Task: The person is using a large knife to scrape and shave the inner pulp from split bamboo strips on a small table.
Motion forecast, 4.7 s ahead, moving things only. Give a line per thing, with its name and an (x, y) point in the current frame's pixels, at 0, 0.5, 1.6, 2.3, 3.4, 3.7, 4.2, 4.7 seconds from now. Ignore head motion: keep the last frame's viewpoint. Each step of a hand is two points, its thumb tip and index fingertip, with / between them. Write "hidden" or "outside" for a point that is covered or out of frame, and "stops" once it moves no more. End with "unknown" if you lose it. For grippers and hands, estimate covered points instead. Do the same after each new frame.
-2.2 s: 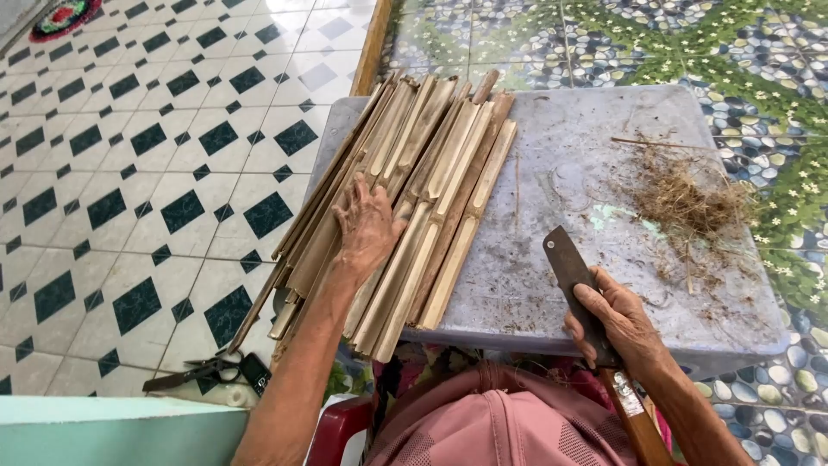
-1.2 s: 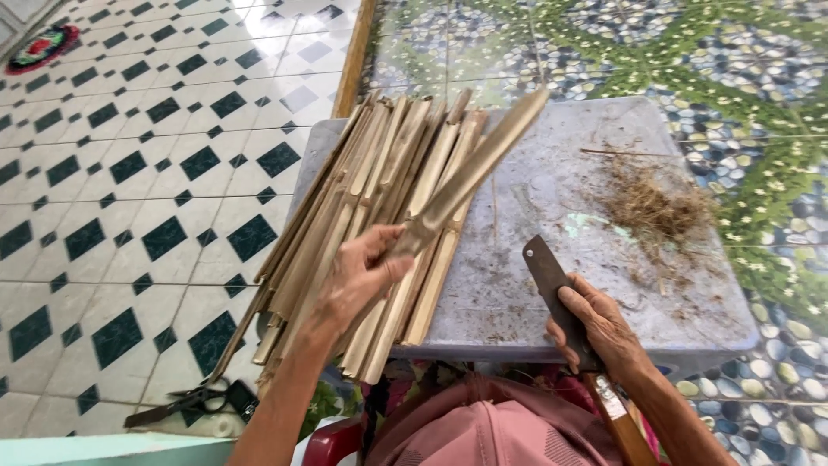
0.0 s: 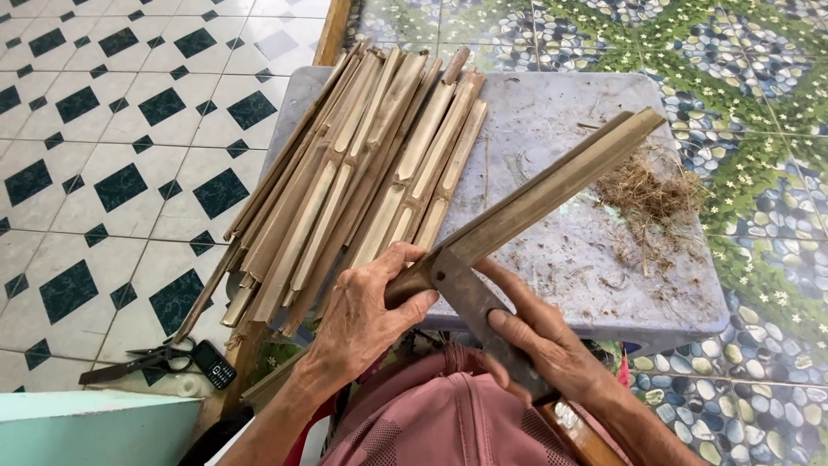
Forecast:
large knife with wooden handle: (534, 386) (558, 368) (562, 395) (659, 343) (609, 356) (609, 350) (581, 384) (599, 370)
wide split bamboo strip: (430, 272) (420, 272) (414, 291) (375, 322) (388, 307) (388, 310) (404, 311) (392, 321)
left hand: (436, 296)/(432, 259) (430, 293)/(420, 250) (423, 313)/(412, 270) (378, 343)/(373, 307) (400, 332)/(393, 287) (399, 330)/(392, 293) (424, 345)/(416, 276) (402, 354)/(404, 287)
right hand: (495, 318)/(472, 259) (530, 301)/(514, 246) (519, 323)/(498, 267) (647, 260)/(638, 204) (580, 286)/(561, 227) (582, 277)/(567, 216) (538, 302)/(523, 255) (561, 292)/(532, 263)

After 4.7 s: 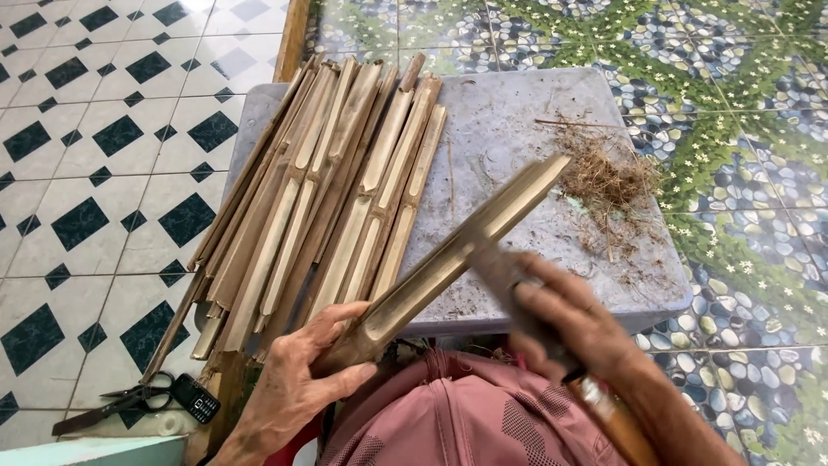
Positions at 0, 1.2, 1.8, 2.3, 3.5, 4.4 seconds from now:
large knife with wooden handle: (565, 366) (573, 344) (559, 358) (549, 393) (533, 366) (552, 363)
wide split bamboo strip: (360, 339) (372, 350) (383, 321) (378, 320) (373, 342) (364, 350)
left hand: (373, 371)/(370, 303) (381, 361)/(403, 306) (373, 330)/(398, 316) (403, 344)/(392, 268) (392, 363)/(401, 287) (380, 374)/(393, 298)
right hand: (522, 293)/(495, 265) (531, 266)/(510, 279) (526, 280)/(498, 266) (501, 319)/(479, 263) (488, 303)/(468, 295) (509, 294)/(500, 298)

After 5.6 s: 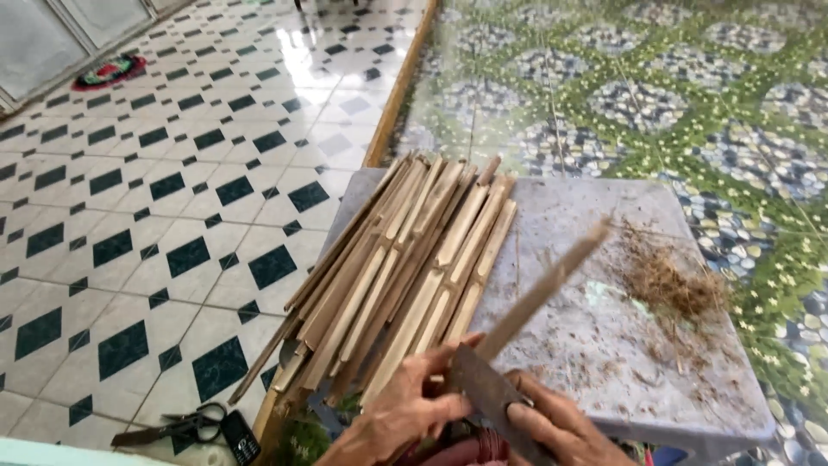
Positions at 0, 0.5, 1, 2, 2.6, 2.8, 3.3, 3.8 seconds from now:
large knife with wooden handle: (538, 453) (600, 452) (619, 439) outside (674, 390) (617, 462) (595, 461) (632, 402)
wide split bamboo strip: (459, 373) (451, 401) (444, 407) (463, 392) (412, 422) (443, 387) (453, 396) (429, 413)
left hand: (472, 398)/(482, 331) (465, 416)/(484, 350) (454, 423)/(475, 360) (472, 404)/(491, 397) (421, 430)/(444, 386) (450, 400)/(454, 419) (457, 406)/(476, 406) (437, 426)/(435, 455)
right hand: outside/(513, 404) (554, 374)/(540, 366) (579, 369)/(565, 368) (528, 407)/(509, 415) (650, 306)/(655, 314) (553, 369)/(548, 366) (550, 399)/(534, 405) (600, 343)/(585, 350)

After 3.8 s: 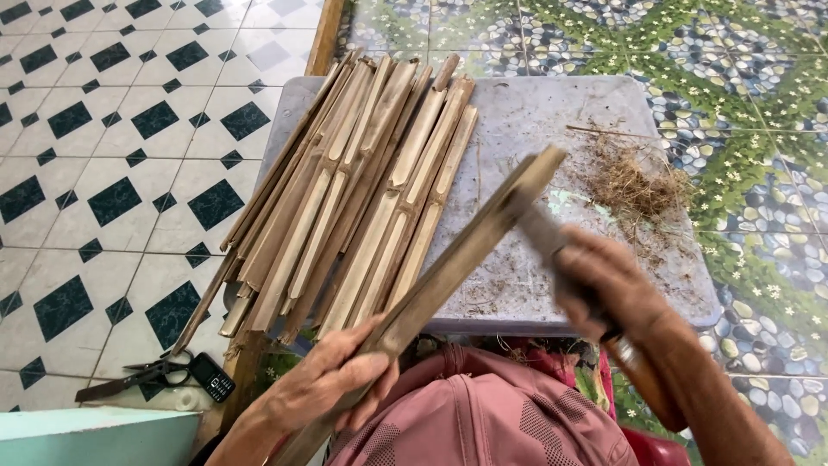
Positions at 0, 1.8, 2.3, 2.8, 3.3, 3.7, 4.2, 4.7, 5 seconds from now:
large knife with wooden handle: (595, 311) (631, 297) (557, 358) (606, 302) (582, 359) (567, 355) (607, 329) (548, 378) (551, 381)
wide split bamboo strip: (382, 347) (360, 419) (403, 330) (362, 330) (202, 174) (349, 233) (454, 285) (431, 310) (431, 312)
left hand: (390, 359)/(390, 387) (367, 392)/(370, 430) (413, 341)/(415, 360) (372, 343)/(380, 367) (235, 187)/(239, 151) (357, 237)/(367, 201) (450, 294)/(475, 261) (449, 323)/(455, 317) (443, 318)/(453, 315)
right hand: (564, 253)/(548, 262) (618, 221)/(606, 233) (508, 301)/(488, 314) (591, 224)/(576, 229) (551, 283)/(543, 301) (542, 286)/(530, 250) (588, 252)/(585, 214) (502, 321)/(475, 284) (512, 307)/(482, 286)

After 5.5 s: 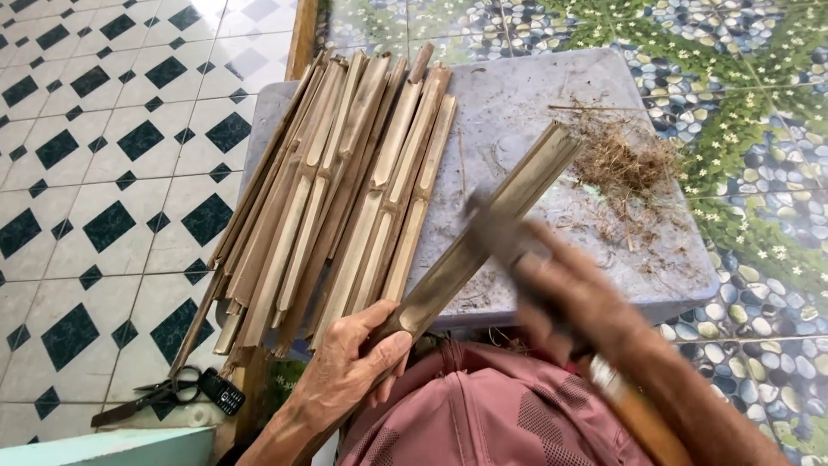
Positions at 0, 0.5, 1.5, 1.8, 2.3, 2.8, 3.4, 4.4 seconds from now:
large knife with wooden handle: (577, 342) (535, 373) (527, 408) (535, 399) (547, 400) (597, 346) (529, 397) (564, 368)
wide split bamboo strip: (404, 324) (403, 331) (382, 338) (384, 329) (373, 340) (372, 361) (383, 356) (374, 329)
left hand: (412, 337)/(414, 346) (412, 344)/(416, 348) (394, 348)/(399, 356) (389, 345)/(396, 343) (379, 358)/(387, 353) (382, 368)/(385, 378) (403, 380)/(399, 300) (399, 353)/(384, 313)
right hand: (522, 276)/(505, 234) (481, 319)/(453, 303) (474, 355)/(443, 294) (489, 340)/(457, 287) (499, 331)/(471, 275) (548, 277)/(539, 225) (472, 348)/(454, 341) (521, 306)/(495, 278)

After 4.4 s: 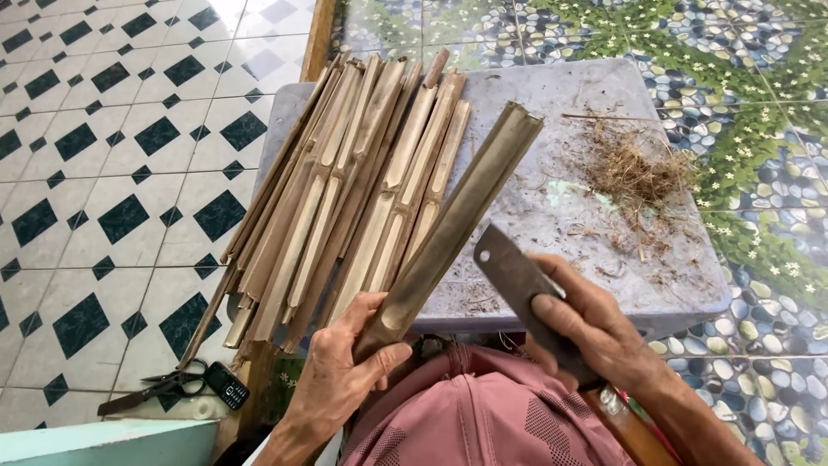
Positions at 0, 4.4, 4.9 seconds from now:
large knife with wooden handle: (577, 370) (623, 314) (590, 352)
wide split bamboo strip: (387, 325) (415, 340) (387, 343)
left hand: (411, 349)/(397, 309) (454, 348)/(409, 310) (379, 352)/(405, 295)
right hand: (536, 306)/(510, 278) (574, 237)/(554, 223) (527, 274)/(521, 280)

